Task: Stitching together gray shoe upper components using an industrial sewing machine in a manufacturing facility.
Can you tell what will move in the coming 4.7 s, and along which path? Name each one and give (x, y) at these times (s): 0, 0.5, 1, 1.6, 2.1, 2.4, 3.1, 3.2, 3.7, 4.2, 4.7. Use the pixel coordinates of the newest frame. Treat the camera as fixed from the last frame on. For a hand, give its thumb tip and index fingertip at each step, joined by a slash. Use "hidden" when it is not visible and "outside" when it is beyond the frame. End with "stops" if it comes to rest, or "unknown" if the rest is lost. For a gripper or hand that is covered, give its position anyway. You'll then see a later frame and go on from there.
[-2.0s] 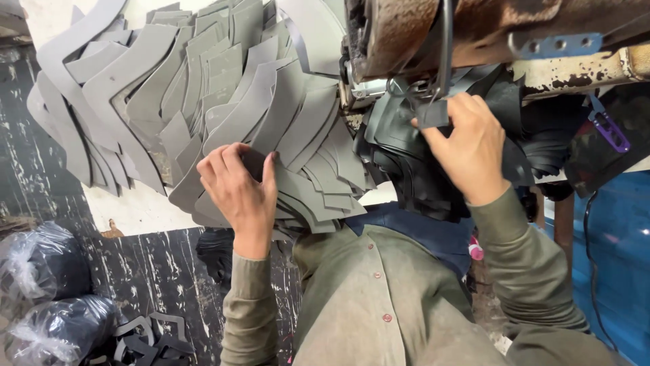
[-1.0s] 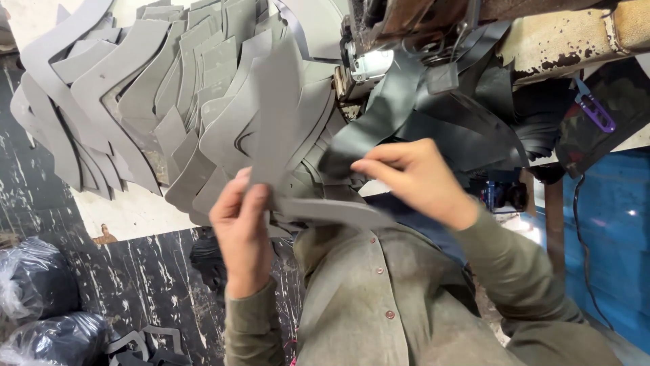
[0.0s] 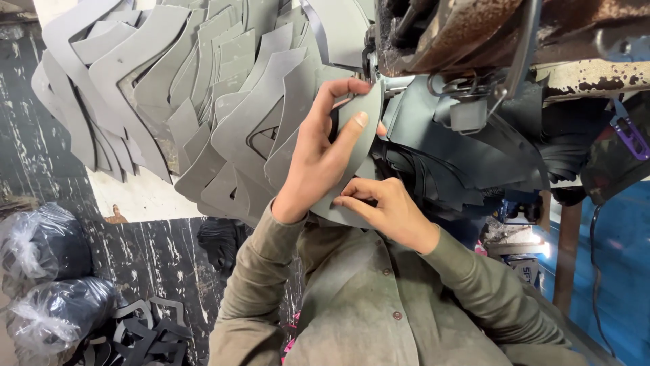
gray V-shaped shoe piece: (353, 163) (356, 162) (370, 145) (383, 103) (380, 98) (367, 96) (351, 29) (349, 19) (333, 20) (329, 19) hidden
left hand: (363, 116)/(364, 88) (376, 102)/(363, 66) (373, 87)/(365, 54) (374, 114)/(361, 83) (364, 71)/(364, 41) (363, 104)/(359, 67) (365, 73)/(361, 51) (365, 62)/(362, 45) (353, 11)/(372, 6) (310, 8)/outside (294, 176)/(273, 161)
right hand: (343, 200)/(342, 200) (361, 185)/(361, 183) (385, 158)/(383, 155) (414, 101)/(427, 86) (392, 125)/(389, 126) (387, 128)/(380, 129) (389, 90)/(382, 87) (388, 89)/(380, 87) (416, 169)/(436, 125) (423, 152)/(441, 128) (430, 139)/(443, 133)

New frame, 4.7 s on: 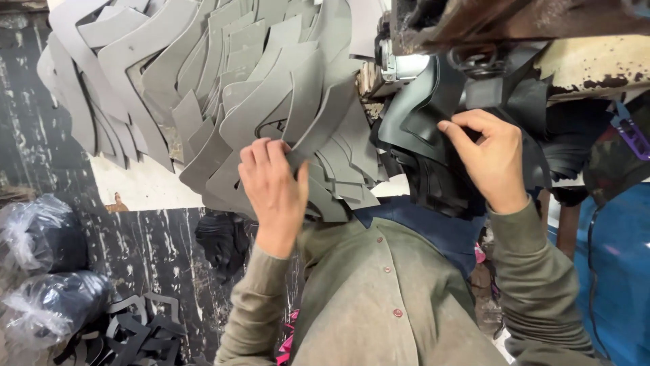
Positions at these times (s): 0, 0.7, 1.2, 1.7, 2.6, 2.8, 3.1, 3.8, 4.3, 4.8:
gray V-shaped shoe piece: (303, 147) (219, 162) (333, 166) (394, 198) (414, 201) (368, 196) (368, 192) (358, 184) (357, 156) (351, 156)
black leather shoe piece: (416, 112) (462, 125) (389, 140) (367, 144) (386, 228) hidden hidden hidden hidden hidden
left hand: (306, 162)/(285, 145) (211, 174)/(222, 164) (325, 182)/(330, 174) (364, 174)/(368, 164) (389, 189)/(394, 166) (360, 190)/(373, 188) (349, 175)/(359, 167) (351, 124)/(366, 88) (373, 92)/(378, 67) (373, 74)/(369, 44)
right hand: (444, 128)/(457, 123) (510, 122)/(514, 120) (349, 196)/(346, 185) (412, 232)/(414, 219) (431, 225)/(432, 213) (386, 214)/(385, 208) (389, 208)/(386, 200) (370, 216)/(368, 208) (349, 188)/(346, 187) (356, 176)/(355, 175)

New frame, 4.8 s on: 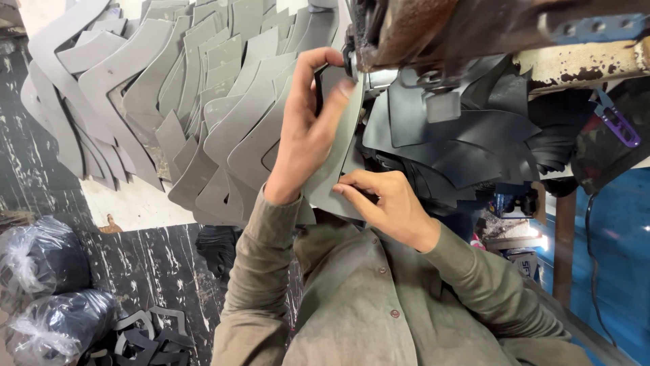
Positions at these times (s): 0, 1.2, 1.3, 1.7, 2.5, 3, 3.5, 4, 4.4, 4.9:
gray V-shaped shoe piece: (333, 173) (368, 110) (370, 102) (365, 102) (350, 102) (339, 71) (328, 26) (326, 55) stops
gray V-shaped shoe piece: hidden hidden hidden hidden hidden hidden hidden hidden (269, 123) (224, 152)
left hand: (349, 91)/(342, 62) (364, 125)/(347, 93) (364, 114)/(347, 83) (343, 69)/(342, 42) (347, 119)/(341, 77) (343, 73)/(341, 52) (340, 49)/(338, 37) (317, 110)/(288, 68) (275, 141)/(250, 126) (226, 163)/(211, 148)
right hand: (341, 191)/(340, 189) (400, 105)/(407, 94) (406, 98)/(409, 85) (383, 119)/(386, 113) (371, 118)/(364, 120) (367, 101)/(361, 98) (426, 98)/(427, 91) (411, 112)/(433, 94) (420, 127)/(440, 114) (417, 135)/(436, 127)

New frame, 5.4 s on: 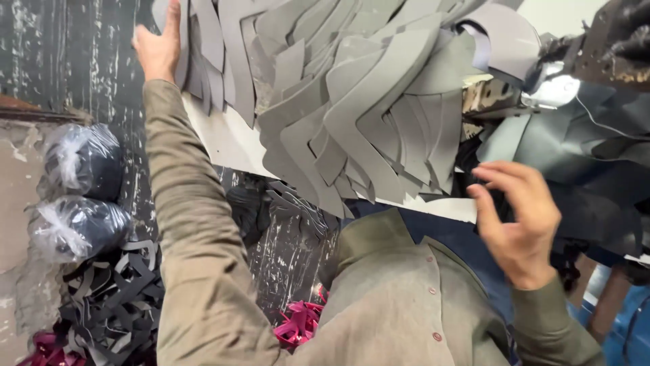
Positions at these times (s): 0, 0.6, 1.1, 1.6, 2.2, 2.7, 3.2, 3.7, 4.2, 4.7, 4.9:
stack of gray V-shaped pieces: (193, 46) (212, 18) (217, 45) (155, 34) (359, 55) (364, 41) stops
gray V-shaped shoe piece: hidden hidden hidden hidden (300, 85) (298, 74) (387, 152) (447, 210) (448, 181) (442, 173) (452, 171)
black leather shoe piece: hidden hidden hidden hidden hidden (523, 148) (443, 161) (421, 235) hidden hidden hidden
left hand: (175, 15)/(148, 25) (213, 16)/outside (224, 17)/outside outside (383, 145)/(334, 114) (310, 92)/(285, 82) (365, 168)/(369, 159) (468, 142)/(493, 127) (495, 130)/(509, 109) (495, 104)/(505, 81) (511, 119)/(526, 65)
right hand: (482, 184)/(491, 171) (416, 180)/(443, 135) (411, 182)/(443, 136) (411, 181)/(442, 138) (493, 195)/(496, 172) (584, 169)/(593, 167) (449, 189)/(449, 180) (461, 242)/(453, 236) (427, 208)/(423, 205) (434, 199)/(431, 195) (447, 192)/(442, 191)

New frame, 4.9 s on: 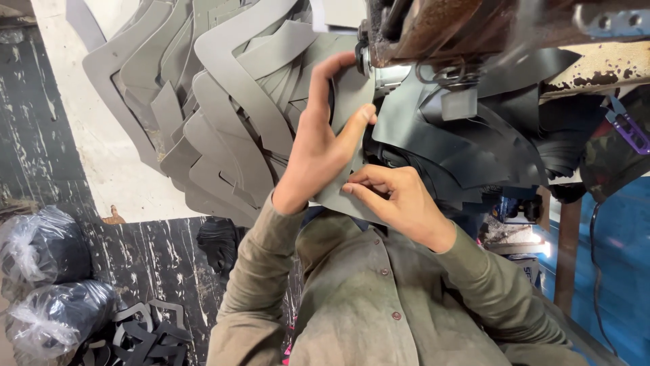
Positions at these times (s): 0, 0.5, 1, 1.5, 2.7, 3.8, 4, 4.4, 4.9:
gray V-shaped shoe piece: (345, 168) (356, 158) (369, 112) (376, 86) (354, 73) (338, 27) (338, 27) hidden hidden
gray V-shaped shoe piece: hidden hidden hidden hidden hidden (180, 100) (175, 157) (321, 174) (345, 201)
black leather shoe piece: hidden hidden hidden hidden hidden (418, 105) (436, 104) (367, 152) hidden
left hand: (369, 106)/(354, 55) (366, 85)/(356, 60) (372, 125)/(355, 93) (352, 55)/(347, 26) (360, 80)/(357, 53) (159, 84)/(163, 71) (166, 159)/(174, 151) (313, 193)/(315, 180) (338, 137)/(352, 102)
right hand: (352, 188)/(350, 186) (376, 167)/(371, 163) (399, 108)/(404, 100) (398, 101)/(405, 96) (382, 94)/(373, 91) (408, 127)/(432, 117) (427, 124)/(436, 119) (333, 196)/(328, 185) (364, 228)/(360, 221)

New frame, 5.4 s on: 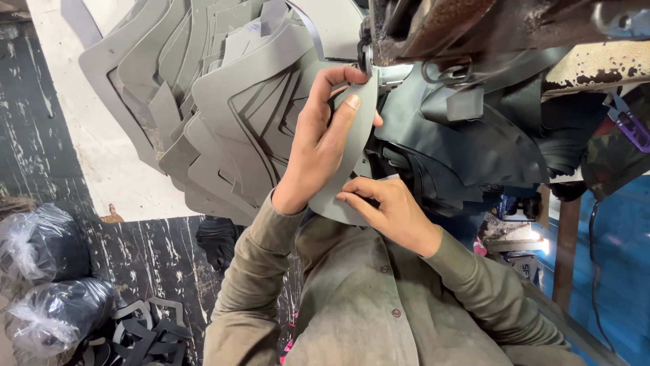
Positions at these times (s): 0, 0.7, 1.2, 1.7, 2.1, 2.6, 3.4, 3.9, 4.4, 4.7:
gray V-shaped shoe piece: (347, 168) (356, 160) (367, 133) (384, 96) (388, 87) (371, 95) (345, 37) (348, 26) stops
gray V-shaped shoe piece: (208, 91) (208, 91) (208, 91) (208, 91) (208, 91) (208, 91) (208, 91) (198, 104) (187, 118) (196, 156)
left hand: (354, 101)/(361, 78) (374, 96)/(364, 62) (361, 116)/(351, 87) (371, 109)/(356, 78) (357, 58)/(352, 28) (362, 87)/(355, 50) (353, 68)/(349, 53) (284, 70)/(275, 37) (191, 113)/(195, 100) (187, 165)/(195, 156)
right hand: (344, 198)/(343, 196) (365, 180)/(362, 175) (387, 140)/(381, 135) (415, 90)/(423, 78) (395, 106)/(396, 100) (381, 120)/(375, 121) (384, 93)/(373, 93) (418, 116)/(441, 114) (441, 106)/(449, 108) (446, 96)/(455, 95)

